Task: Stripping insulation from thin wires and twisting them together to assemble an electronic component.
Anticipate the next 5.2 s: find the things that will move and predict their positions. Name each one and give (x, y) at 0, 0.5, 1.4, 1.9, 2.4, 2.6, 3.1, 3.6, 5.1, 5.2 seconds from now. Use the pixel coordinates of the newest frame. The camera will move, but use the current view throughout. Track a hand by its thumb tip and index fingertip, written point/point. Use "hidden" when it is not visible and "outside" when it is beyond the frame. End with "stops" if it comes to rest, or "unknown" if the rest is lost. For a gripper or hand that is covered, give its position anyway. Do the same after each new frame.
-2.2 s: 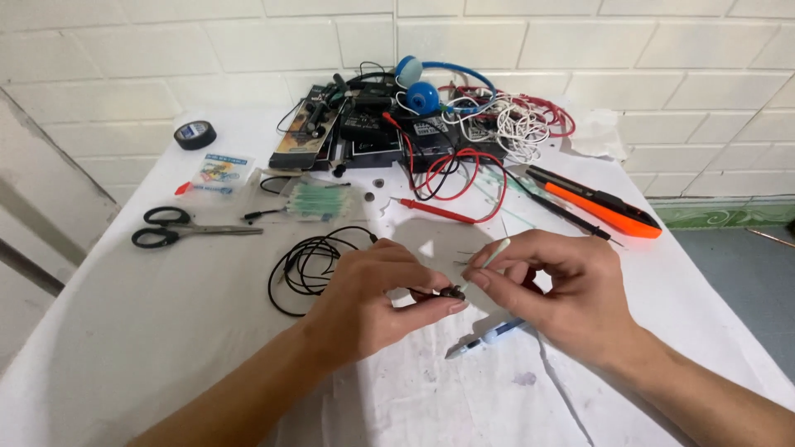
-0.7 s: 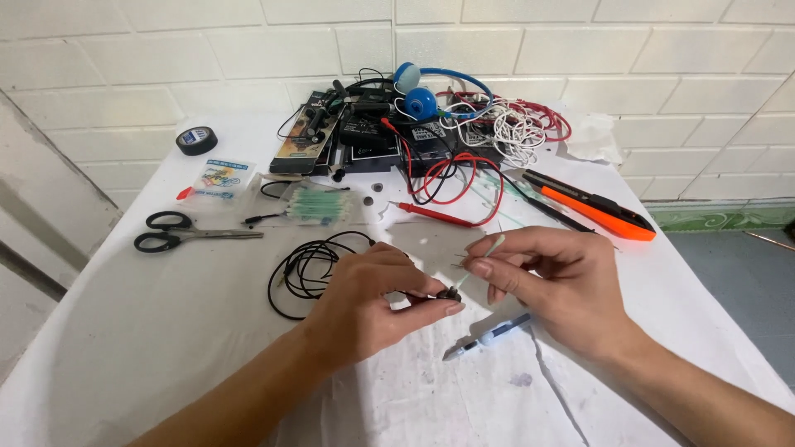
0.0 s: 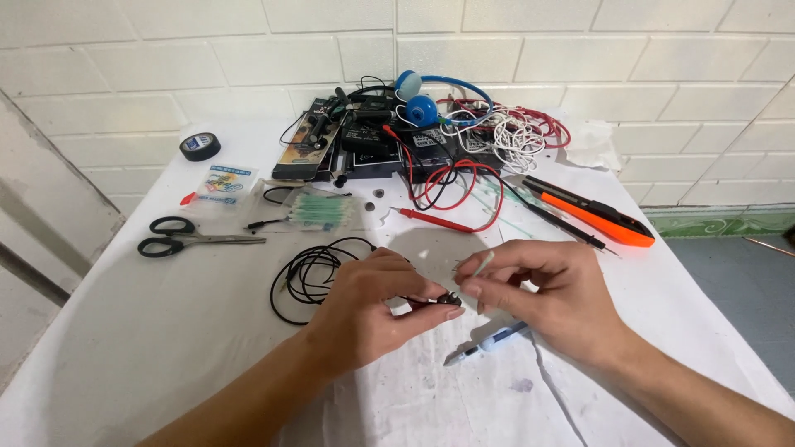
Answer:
right hand: (468, 292)/(466, 276) (470, 280)/(470, 275) (461, 295)/(456, 284) (461, 293)/(460, 286) (475, 280)/(474, 278) (474, 281)/(475, 285) (462, 294)/(462, 296) (469, 287)/(470, 292) (465, 295)/(460, 296) (473, 285)/(462, 273)

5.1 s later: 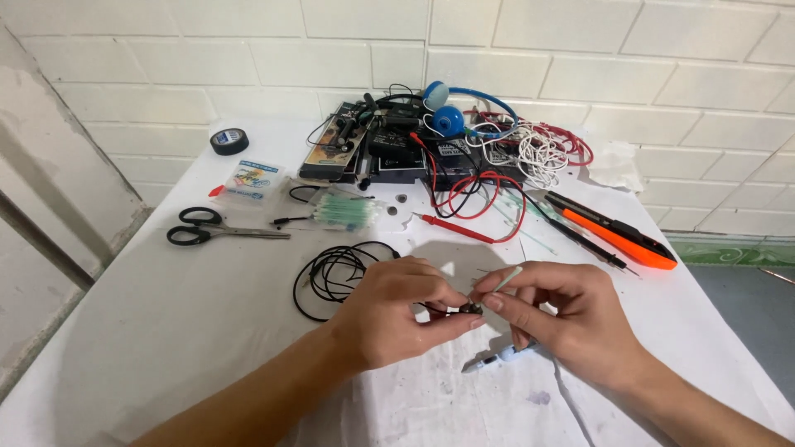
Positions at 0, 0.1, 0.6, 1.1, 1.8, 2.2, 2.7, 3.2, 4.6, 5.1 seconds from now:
green cotton swab: (501, 286) (503, 282) (505, 280) (503, 284) (506, 277) (509, 268) (509, 269) (521, 270) (534, 253) (532, 255)
left hand: (480, 320)/(457, 313) (480, 320)/(458, 311) (481, 323)/(458, 313) (484, 327)/(461, 318) (487, 329)/(468, 316) (489, 351)/(484, 311) (492, 338)/(496, 310) (479, 302)/(477, 289) (456, 270)/(454, 278) (467, 285)/(463, 291)
right hand: (490, 304)/(484, 305) (500, 295)/(489, 283) (497, 298)/(491, 298) (490, 307)/(479, 293) (499, 294)/(483, 283) (505, 283)/(491, 274) (505, 286)/(489, 270) (506, 281)/(513, 288) (529, 258)/(522, 255) (526, 259)/(518, 258)

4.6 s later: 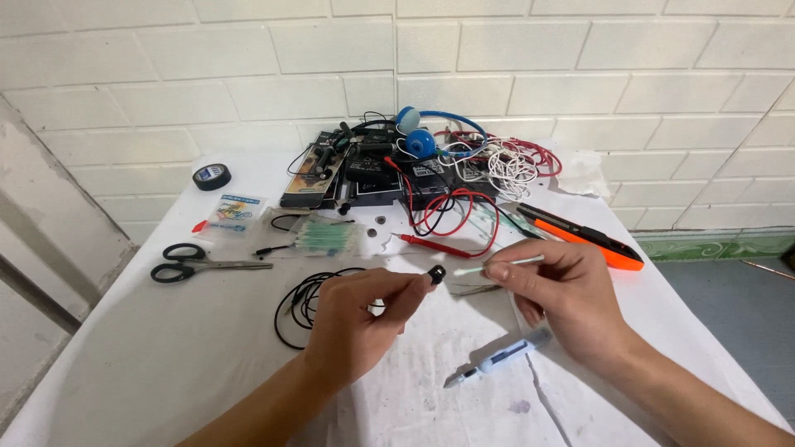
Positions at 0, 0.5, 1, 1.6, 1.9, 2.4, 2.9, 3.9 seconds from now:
green cotton swab: (499, 264) (498, 267) (489, 281) (496, 276) (488, 282) (487, 282) (487, 281) (495, 277)
left hand: (426, 286)/(425, 295) (436, 300)/(435, 307) (432, 301)/(431, 312) (431, 302)/(431, 318) (431, 302)/(429, 317) (427, 305)/(420, 323) (428, 303)/(426, 321) (433, 302)/(442, 307)
right hand: (495, 269)/(489, 267) (492, 271)/(486, 271) (475, 289)/(472, 286) (482, 283)/(479, 279) (473, 291)/(471, 286) (475, 288)/(472, 287) (472, 290)/(470, 285) (482, 282)/(480, 279)

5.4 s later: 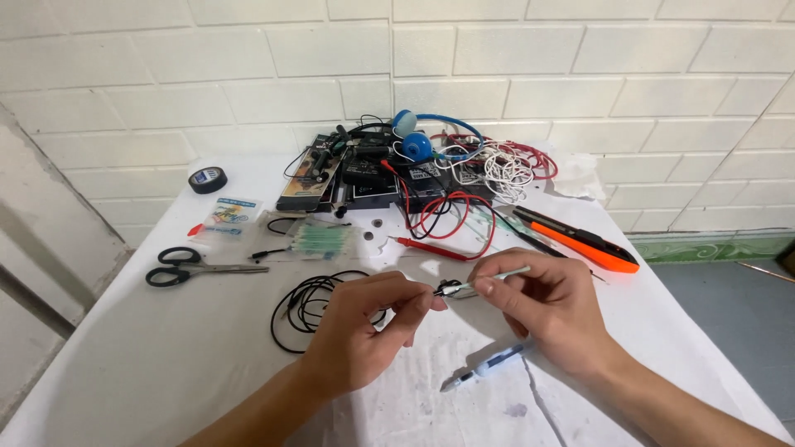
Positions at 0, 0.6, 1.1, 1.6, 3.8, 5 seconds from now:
black wired earphones: (318, 309) (316, 311) (317, 311) (317, 309) (335, 302) (324, 295)
green cotton swab: (489, 279) (473, 290) (452, 287) (451, 285) (457, 318) (457, 318)
left hand: (431, 302)/(444, 305) (419, 285)/(443, 285) (423, 287)/(445, 295) (411, 276)/(449, 284) outside (306, 306)/(299, 294)
right hand: (478, 286)/(475, 283) (469, 293)/(460, 287) (462, 300)/(454, 296) (466, 297)/(458, 292) (456, 344)/(441, 309) (497, 286)/(482, 284)

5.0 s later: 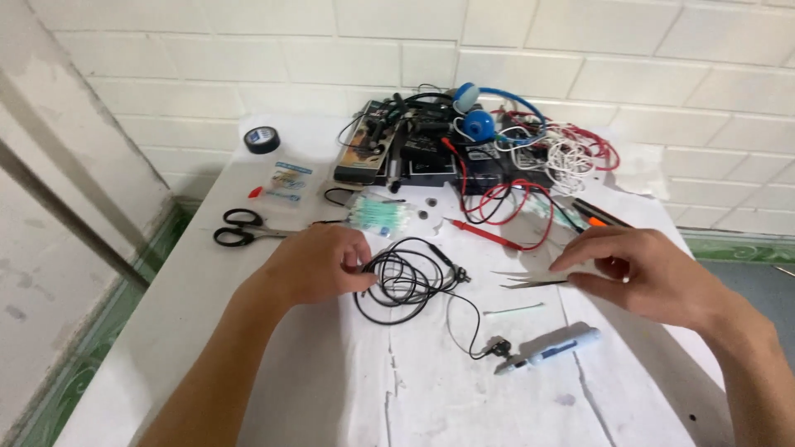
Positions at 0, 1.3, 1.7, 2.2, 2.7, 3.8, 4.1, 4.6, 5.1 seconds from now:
black wired earphones: (404, 281) (428, 313) (428, 313) (428, 313) (413, 288) (400, 291) stops
gray silicone ear tip: (422, 214) (427, 213) (469, 226) (554, 252) (597, 216) (549, 244) (544, 241) (541, 245) (539, 249)
left hand: (376, 283)/(366, 270) (431, 218)/(428, 212) (513, 260)/(510, 222) (524, 310)/(526, 272) (538, 352)/(533, 327) (529, 258)/(529, 239) stops
right hand: (564, 284)/(548, 279) (567, 255)/(559, 228) (530, 274)/(526, 235) (549, 266)/(546, 240) (602, 222)/(594, 210) (557, 254)/(548, 239) (555, 254)/(547, 238) (548, 260)/(543, 243) (545, 261)/(541, 244)

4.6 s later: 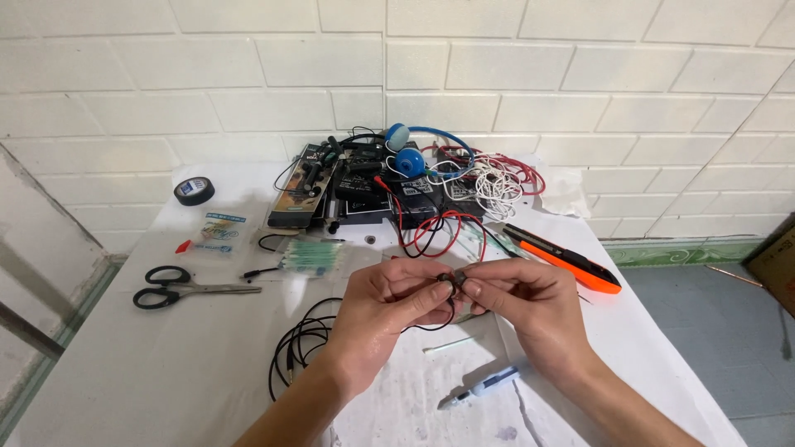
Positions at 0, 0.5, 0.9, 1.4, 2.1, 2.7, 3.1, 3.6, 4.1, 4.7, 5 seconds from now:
black wired earphones: (309, 341) (310, 342) (310, 343) (307, 346) (306, 347) (303, 350) (304, 350) (306, 349) (312, 348) (329, 351) (327, 350)
gray silicone ear tip: (460, 277) (459, 281) (460, 286) (466, 297) (465, 302) (473, 309) (470, 311) (468, 316) (468, 318) (472, 312) (464, 309)
left hand: (445, 290)/(450, 271) (445, 292)/(450, 272) (444, 294)/(451, 273) (449, 303)/(456, 286) (449, 302)/(453, 286) (456, 313)/(462, 296) (456, 310)/(463, 295) (460, 319)/(463, 305) (463, 326)/(463, 305) (456, 300)/(450, 328) (444, 292)/(440, 338)
right hand: (469, 290)/(463, 274) (467, 292)/(462, 274) (468, 298)/(464, 280) (471, 308)/(467, 293) (474, 311)/(465, 294) (480, 324)/(475, 308) (482, 322)/(477, 311) (479, 326)/(478, 318) (477, 330)/(481, 326) (480, 324)/(480, 314) (477, 321)/(472, 311)

